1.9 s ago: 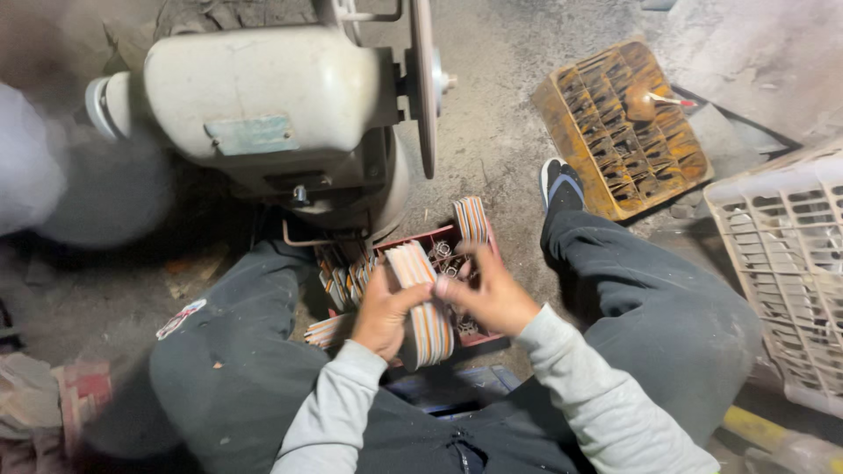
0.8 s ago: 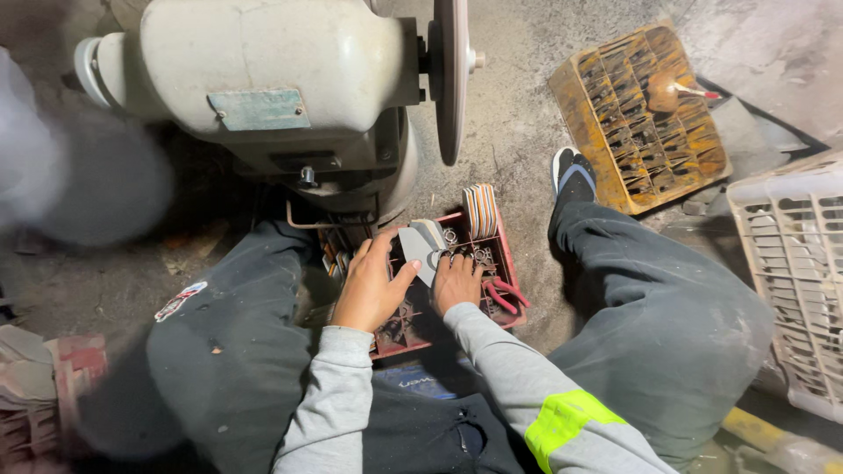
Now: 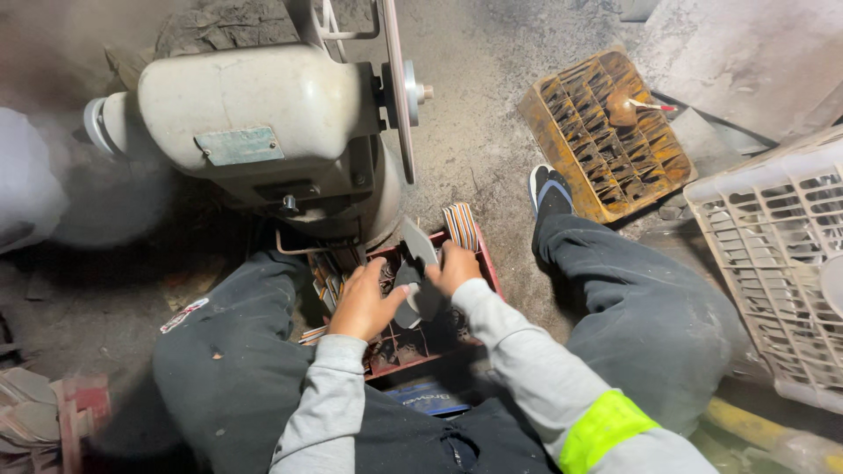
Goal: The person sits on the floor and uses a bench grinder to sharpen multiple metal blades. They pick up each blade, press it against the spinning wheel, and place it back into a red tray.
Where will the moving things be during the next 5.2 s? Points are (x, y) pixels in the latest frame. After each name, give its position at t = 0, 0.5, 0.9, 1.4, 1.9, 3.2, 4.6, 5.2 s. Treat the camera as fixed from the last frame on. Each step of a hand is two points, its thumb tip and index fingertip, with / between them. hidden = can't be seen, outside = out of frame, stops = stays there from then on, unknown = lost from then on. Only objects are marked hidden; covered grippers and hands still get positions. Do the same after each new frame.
stack of orange and white curved blades: (406, 298) (414, 296) (420, 295) (429, 294) hidden hidden hidden hidden
white curved blade: (419, 245) (443, 191) (423, 176) (435, 202) (421, 173) (421, 173) (424, 190) (422, 183)
left hand: (406, 288)/(381, 256) (450, 259)/(441, 230) (439, 234)/(440, 210) (437, 267)/(425, 230) (434, 236)/(437, 211) (430, 229)/(432, 208) (429, 223)/(442, 215) (431, 225)/(440, 208)
right hand: (430, 264)/(442, 260) (458, 208)/(446, 171) (444, 191)/(423, 147) (461, 213)/(438, 183) (442, 200)/(424, 150) (440, 194)/(422, 145) (444, 200)/(423, 160) (440, 188)/(421, 148)

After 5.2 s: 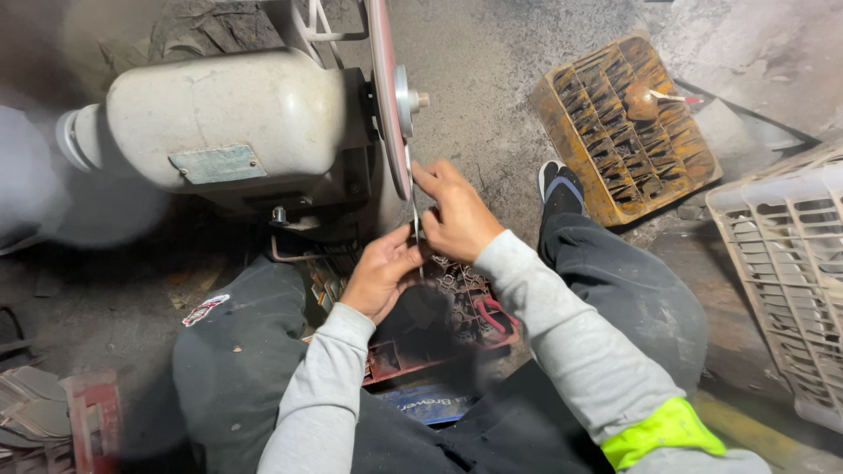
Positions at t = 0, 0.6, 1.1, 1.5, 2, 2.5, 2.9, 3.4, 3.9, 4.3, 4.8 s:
stack of orange and white curved blades: hidden hidden hidden hidden (414, 298) (404, 283) (405, 285) (418, 272) (396, 287) (394, 292) (412, 305)
white curved blade: (412, 204) (418, 243) (405, 219) (440, 305) (459, 274) (458, 281) stops
orange curved blade with gray backing: hidden hidden hidden hidden (412, 270) (408, 270) (408, 270) (411, 271) (395, 280) (393, 282) (416, 289)
left hand: (423, 250)/(434, 228) (434, 295)/(422, 251) (422, 266)/(434, 238) (403, 303)/(418, 253) (418, 301)/(406, 264) (403, 287)/(387, 252) (400, 287)/(384, 266) (415, 301)/(403, 283) (400, 313)/(400, 302) (391, 314)/(388, 310) (418, 312)/(408, 269)
right hand: (432, 210)/(412, 166) (460, 247)/(436, 227) (436, 230)/(412, 187) (461, 287)/(462, 282) (491, 272)/(489, 264) (397, 327)/(398, 305) (405, 324)/(409, 315) (421, 303)/(435, 286) (393, 334)/(409, 295) (405, 327)/(407, 297) (440, 273)/(433, 263)

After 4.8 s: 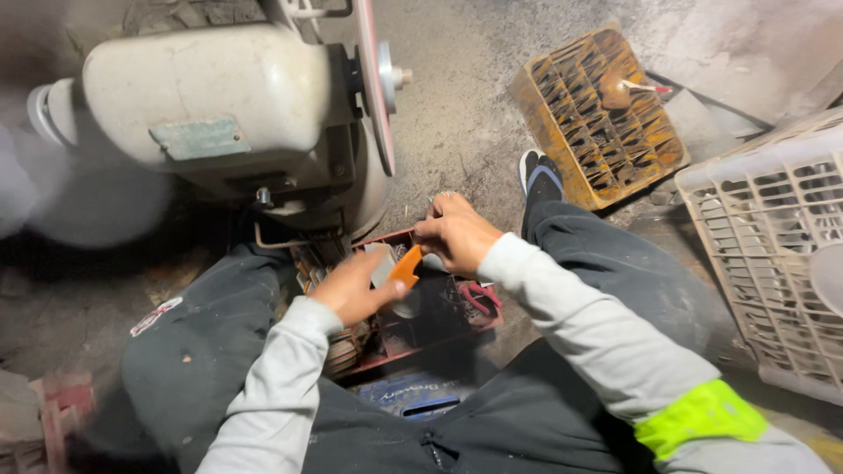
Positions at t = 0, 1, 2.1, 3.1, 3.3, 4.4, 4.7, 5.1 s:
orange curved blade with gray backing: (404, 267) (401, 179) (400, 186) (400, 185) (421, 216) (399, 170) (428, 209) (449, 218)
left hand: (407, 289)/(396, 248) (420, 239)/(422, 218) (416, 255)/(421, 234) (421, 251)/(422, 234) (423, 275)/(406, 239) (415, 222)/(418, 216) (438, 277)/(414, 249) (457, 272)/(433, 241)
right hand: (428, 251)/(421, 242) (425, 206)/(401, 150) (424, 208)/(397, 147) (422, 208)/(400, 153) (444, 233)/(414, 196) (421, 186)/(398, 134) (451, 264)/(424, 204) (471, 220)/(458, 193)

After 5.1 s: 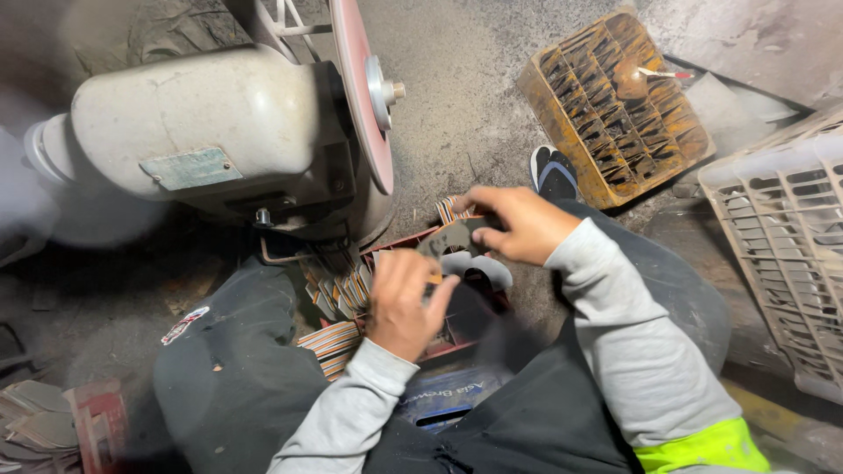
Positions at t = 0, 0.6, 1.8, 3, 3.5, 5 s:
orange curved blade with gray backing: (450, 237) (394, 170) (396, 186) (408, 228) (394, 173) (393, 171)
left hand: (460, 294)/(434, 263) (407, 210)/(411, 196) (414, 249)/(418, 215) (433, 292)/(403, 241) (404, 217)/(410, 189) (401, 209)/(412, 191)
right hand: (474, 238)/(459, 210) (420, 182)/(390, 132) (421, 208)/(393, 160) (438, 248)/(408, 223) (413, 180)/(381, 132) (413, 183)/(388, 129)

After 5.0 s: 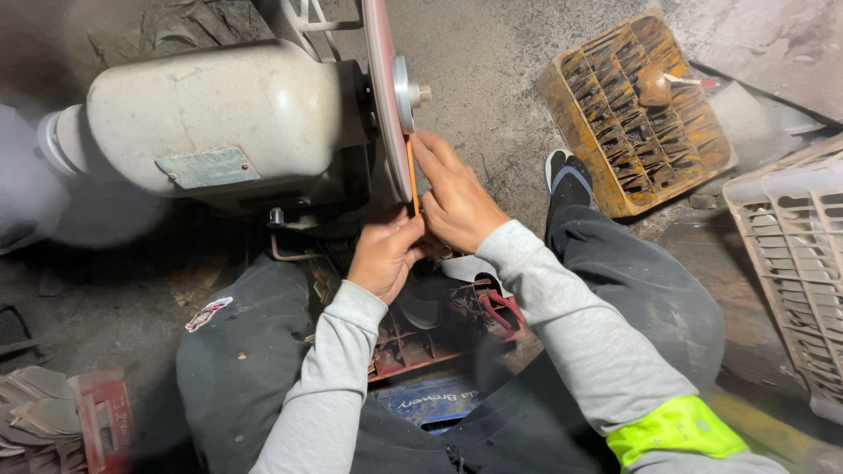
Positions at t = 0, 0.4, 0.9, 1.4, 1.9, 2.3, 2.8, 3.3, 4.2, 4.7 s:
orange curved blade with gray backing: (412, 179) (413, 187) (434, 282) (436, 193) (415, 193) (432, 244) (413, 188) (416, 223) (424, 251) (417, 193)
left hand: (420, 219)/(431, 199) (423, 233)/(438, 221) (431, 304)/(433, 294) (432, 258)/(416, 223) (436, 259)/(439, 240) (426, 299)/(405, 259) (429, 237)/(430, 212) (439, 296)/(439, 264) (448, 318)/(446, 282) (437, 254)/(438, 229)
right hand: (433, 192)/(410, 135) (425, 212)/(413, 154) (472, 294)/(450, 260) (440, 194)/(437, 186) (438, 220)/(414, 166) (470, 266)/(438, 233) (434, 190)/(411, 141) (450, 248)/(417, 199) (450, 259)/(421, 213) (442, 214)/(415, 159)

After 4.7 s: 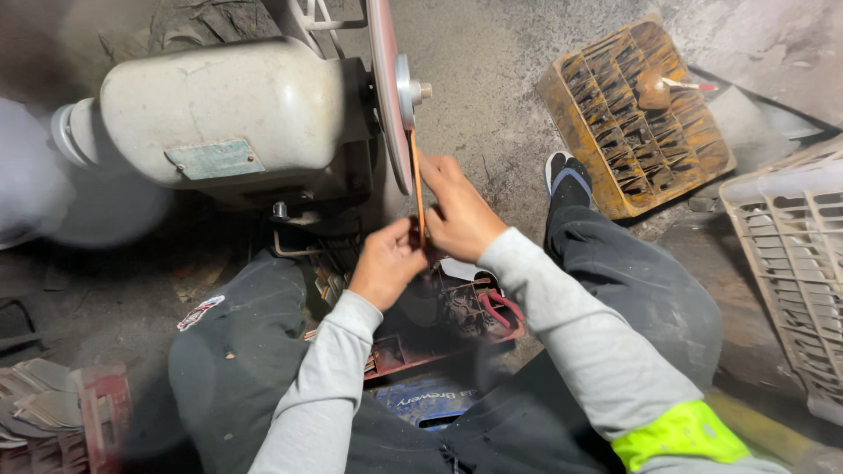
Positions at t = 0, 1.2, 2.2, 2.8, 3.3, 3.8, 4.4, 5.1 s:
orange curved blade with gray backing: (418, 191) (458, 240) (417, 218) (415, 189) (418, 234) (415, 198) (454, 211) (414, 176)
left hand: (436, 251)/(438, 227) (437, 288)/(419, 225) (438, 277)/(444, 257) (435, 250)/(441, 230) (426, 292)/(407, 261) (434, 257)/(442, 240) (454, 280)/(413, 235) (427, 213)/(434, 193)
right hand: (442, 211)/(416, 157) (486, 241)/(467, 214) (448, 229)/(417, 184) (435, 203)/(412, 157) (474, 245)/(441, 219) (435, 207)/(412, 165) (471, 221)/(472, 217) (437, 181)/(415, 134)

